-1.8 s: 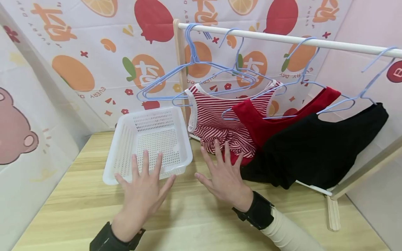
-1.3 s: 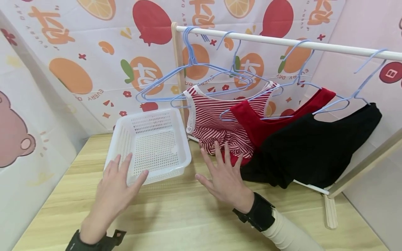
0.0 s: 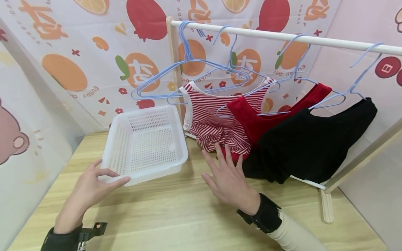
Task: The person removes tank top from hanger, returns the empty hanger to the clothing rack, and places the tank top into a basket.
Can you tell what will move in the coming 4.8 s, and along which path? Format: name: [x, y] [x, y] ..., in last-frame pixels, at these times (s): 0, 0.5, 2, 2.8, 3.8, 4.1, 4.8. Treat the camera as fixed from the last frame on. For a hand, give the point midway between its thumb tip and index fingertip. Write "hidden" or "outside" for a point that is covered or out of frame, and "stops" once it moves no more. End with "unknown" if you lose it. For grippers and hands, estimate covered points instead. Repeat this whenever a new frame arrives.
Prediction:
black tank top: [310, 145] [310, 145] [310, 145] [305, 147] [305, 140] [306, 136] [293, 145]
blue wire hanger: [346, 96] [346, 96] [346, 96] [340, 95] [352, 83] [354, 77] [332, 93]
right hand: [192, 163] [200, 163] [325, 97] [331, 92] [343, 75] [346, 69] [320, 90]

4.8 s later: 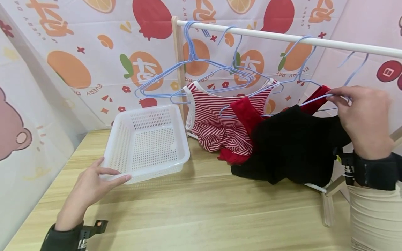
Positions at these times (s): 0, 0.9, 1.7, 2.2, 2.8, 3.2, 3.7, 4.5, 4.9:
black tank top: [295, 146] [271, 150] [244, 156] [243, 167] [242, 175] stops
blue wire hanger: [336, 96] [285, 106] [258, 107] [252, 125] [247, 138] [248, 144] [247, 147] [250, 148] [251, 148]
left hand: [112, 178] [112, 178] [112, 177] [112, 177] [112, 177] [112, 177] [111, 178] [115, 164] [163, 156]
right hand: [324, 92] [270, 103] [243, 105] [237, 122] [234, 136] [235, 142] [234, 146] [237, 147] [239, 147]

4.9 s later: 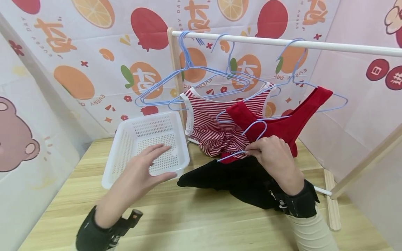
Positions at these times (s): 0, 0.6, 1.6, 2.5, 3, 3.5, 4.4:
blue wire hanger: [248, 151] [247, 154] [248, 153] [251, 152] [254, 151] [255, 150] [257, 149]
left hand: [161, 162] [191, 169] [192, 172] [189, 171] [189, 170] [186, 168] [184, 168]
right hand: [236, 150] [235, 153] [235, 152] [239, 150] [242, 150] [245, 149] [248, 149]

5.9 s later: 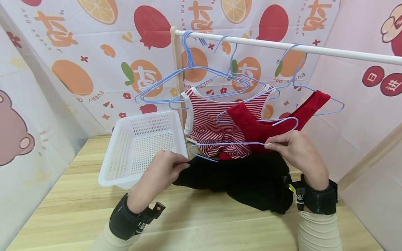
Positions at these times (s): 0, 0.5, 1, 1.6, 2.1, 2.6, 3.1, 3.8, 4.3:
blue wire hanger: [258, 145] [253, 147] [250, 147] [247, 146] [246, 147] [249, 143] [262, 153] [277, 151] [285, 150]
left hand: [178, 166] [183, 167] [187, 170] [190, 173] [191, 175] [192, 175] [187, 177] [191, 175] [191, 175]
right hand: [257, 145] [253, 144] [250, 142] [251, 140] [252, 141] [260, 138] [271, 142] [286, 136] [290, 131]

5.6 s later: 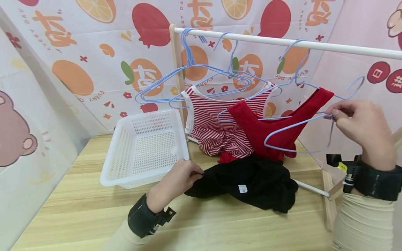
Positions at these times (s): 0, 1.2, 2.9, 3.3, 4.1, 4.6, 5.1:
black tank top: [244, 182] [243, 182] [244, 183] [243, 184] [238, 188] stops
blue wire hanger: [317, 129] [341, 107] [341, 122] stops
left hand: [193, 176] [193, 178] [195, 181] [189, 181] [143, 177] [126, 181] [123, 181]
right hand: [323, 111] [353, 77] [337, 129] [274, 170] [244, 167] [241, 167] [237, 171]

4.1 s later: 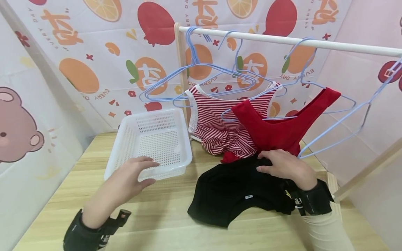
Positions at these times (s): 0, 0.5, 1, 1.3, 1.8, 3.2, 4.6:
black tank top: [242, 188] [242, 188] [242, 188] [241, 189] [240, 190] [234, 182] [228, 168]
left hand: [146, 175] [129, 179] [127, 179] stops
right hand: [247, 167] [245, 167] [240, 171] [240, 174] [241, 180] [241, 170] [230, 149]

